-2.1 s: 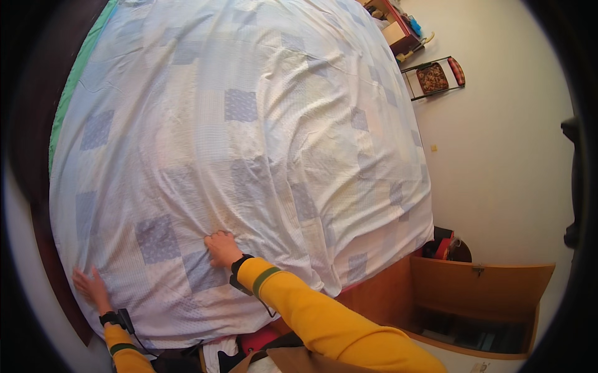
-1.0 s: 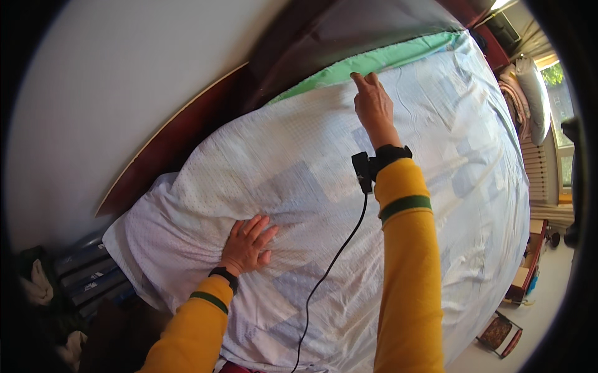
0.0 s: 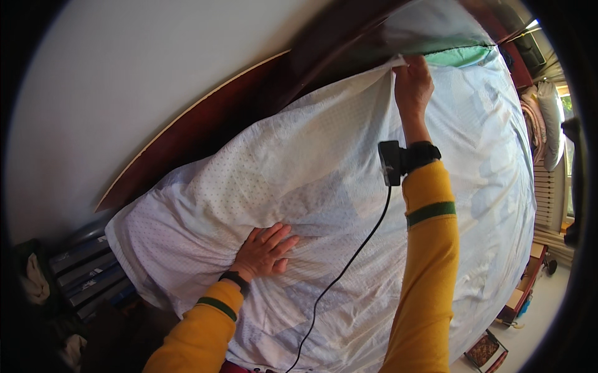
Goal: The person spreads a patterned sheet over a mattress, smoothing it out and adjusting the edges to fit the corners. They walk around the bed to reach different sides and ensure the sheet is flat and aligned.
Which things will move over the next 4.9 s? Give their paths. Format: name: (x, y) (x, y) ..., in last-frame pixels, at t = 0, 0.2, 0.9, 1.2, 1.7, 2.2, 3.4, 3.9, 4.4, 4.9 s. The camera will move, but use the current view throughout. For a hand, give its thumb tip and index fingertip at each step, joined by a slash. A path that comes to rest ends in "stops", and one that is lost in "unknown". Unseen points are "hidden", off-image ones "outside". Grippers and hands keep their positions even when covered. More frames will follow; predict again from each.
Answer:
white and blue patchwork bed sheet: (364, 219) (358, 214) (349, 215) (344, 221) (346, 228) (394, 211) (370, 198) (374, 194) (376, 182) (390, 195)
left hand: (283, 258)/(296, 240) (283, 258)/(297, 240) (285, 260)/(298, 240) (286, 259)/(299, 240) (285, 258)/(299, 238) (281, 257)/(293, 237) (280, 263)/(293, 245) (280, 263)/(293, 246) (278, 264)/(287, 247) (274, 260)/(282, 243)
right hand: (397, 64)/(400, 63) (391, 58)/(397, 58) (329, 100)/(333, 93) (316, 97)/(326, 101) (256, 150)/(264, 134) (282, 151)/(296, 121) (408, 79)/(406, 70) (422, 57)/(423, 55) (379, 77)/(391, 69) (366, 88)/(367, 80)

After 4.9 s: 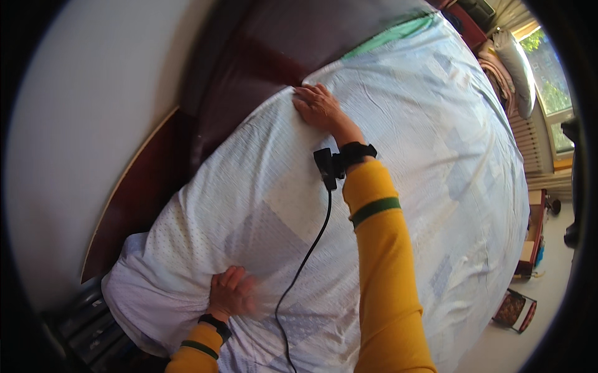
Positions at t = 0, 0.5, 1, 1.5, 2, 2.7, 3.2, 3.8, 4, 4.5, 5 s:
white and blue patchwork bed sheet: (350, 205) (369, 245) (345, 243) (328, 255) (346, 240) (315, 259) (305, 267) (310, 281) (312, 281) (319, 283) (319, 291)
left hand: (249, 296)/(252, 279) (244, 289)/(247, 270) (257, 287)/(260, 266) (244, 269)/(240, 246) (308, 267)/(319, 243) (154, 243)/(142, 221) (115, 277)/(115, 275) (101, 264)/(98, 263) (121, 271)/(111, 258) (126, 292)/(125, 288) (137, 304)/(139, 299)
right hand: (293, 104)/(295, 94) (383, 265)/(408, 246) (325, 318)/(341, 296) (327, 316)/(345, 294) (327, 316)/(345, 295) (332, 312)/(348, 292) (333, 310)/(349, 291) (329, 342)/(350, 323) (319, 341)/(337, 323) (319, 338)/(336, 321) (319, 335)/(335, 317)

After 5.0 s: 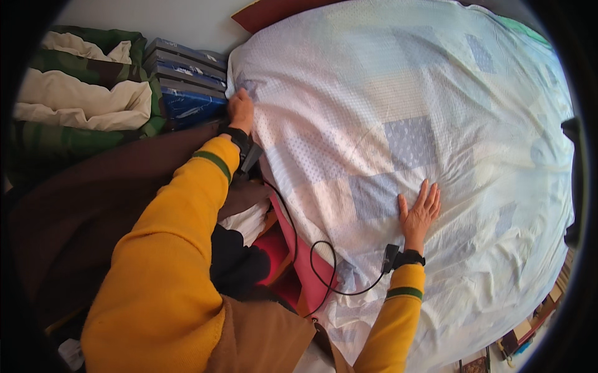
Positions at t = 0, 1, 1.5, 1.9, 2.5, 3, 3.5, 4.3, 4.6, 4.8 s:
white and blue patchwork bed sheet: (425, 149) (415, 231) (409, 245) (402, 244) (394, 230) (386, 241) (389, 237) (389, 201) (392, 201) (395, 194)
left hand: (243, 90)/(243, 93) (242, 132)/(240, 118) (260, 124)/(257, 125) (249, 118)/(246, 110) (259, 161)/(257, 158) (254, 166)/(257, 157) (258, 189)/(260, 187) (244, 103)/(241, 93) (253, 91)/(237, 85) (255, 88)/(248, 85)
right hand: (401, 198)/(427, 182) (312, 299)/(323, 294) (334, 298)/(338, 294) (297, 306)/(299, 299) (257, 261)/(264, 248) (263, 273)/(281, 263) (239, 314)/(234, 309) (298, 282)/(300, 280) (332, 284)/(336, 282) (333, 282)/(335, 282)

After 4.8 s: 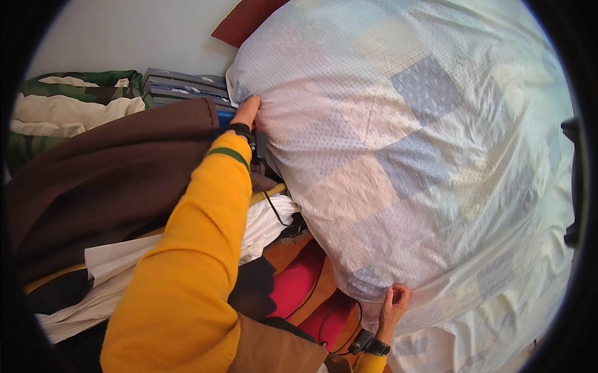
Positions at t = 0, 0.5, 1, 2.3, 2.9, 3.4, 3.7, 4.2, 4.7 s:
white and blue patchwork bed sheet: (435, 163) (438, 157) (454, 185) (511, 238) (511, 238) (511, 238) (495, 325) (494, 321) (497, 338)
left hand: (258, 99)/(253, 102) (233, 77)/(244, 86) (247, 64)/(234, 67) (379, 299)/(385, 288) (398, 324)/(404, 316) outside outside outside outside
right hand: (391, 289)/(394, 288) (390, 291)/(393, 291) (388, 286)/(390, 287) (345, 356)/(344, 354) (304, 354)/(301, 353) outside outside outside outside

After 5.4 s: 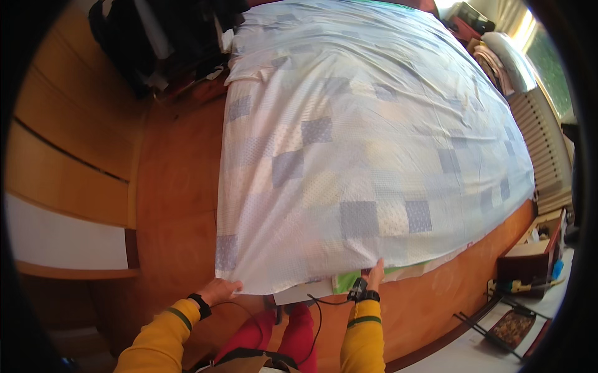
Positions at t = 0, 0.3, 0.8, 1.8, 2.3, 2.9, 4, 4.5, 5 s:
white and blue patchwork bed sheet: (364, 131) (353, 131) (344, 133) (347, 210) (388, 125) stops
left hand: (239, 296)/(238, 289) (243, 320)/(245, 316) (248, 326)/(252, 324) (228, 265)/(231, 262) (225, 275)/(223, 263) (225, 304)/(227, 298) (405, 279)/(403, 274) (445, 276)/(443, 273) (449, 252)/(451, 241)
right hand: (380, 254)/(372, 259) (397, 289)/(393, 289) (383, 298)/(381, 298) (357, 294)/(357, 296) (364, 303)/(363, 304) (344, 370)/(342, 371) (419, 366)/(416, 367) (478, 322)/(476, 323) (498, 235)/(495, 236)

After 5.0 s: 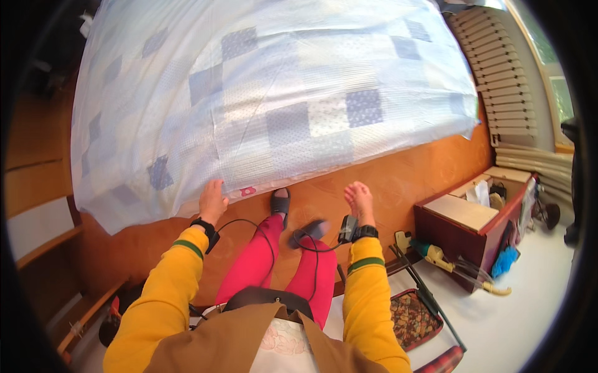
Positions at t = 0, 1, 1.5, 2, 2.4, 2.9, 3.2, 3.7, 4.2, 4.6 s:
white and blue patchwork bed sheet: (266, 84) (259, 104) (252, 103) (229, 49) (230, 48) (230, 49) (236, 81) (224, 58) (223, 62) (230, 52)
left hand: (224, 198)/(222, 184) (233, 205)/(233, 202) (219, 210)/(213, 209) (206, 213)/(208, 214) (203, 217)/(202, 218) (195, 223)/(197, 224) (196, 224)/(197, 223) (194, 229)/(199, 230) (201, 230)/(205, 234) (214, 213)/(198, 209)
right hand: (356, 182)/(356, 182) (394, 159)/(392, 159) (398, 157)/(391, 162) (386, 158)/(378, 159) (374, 164)/(371, 165) (371, 162)/(364, 159) (360, 168)/(356, 167) (361, 168)/(358, 172) (363, 181)/(360, 187) (360, 208)/(363, 209)

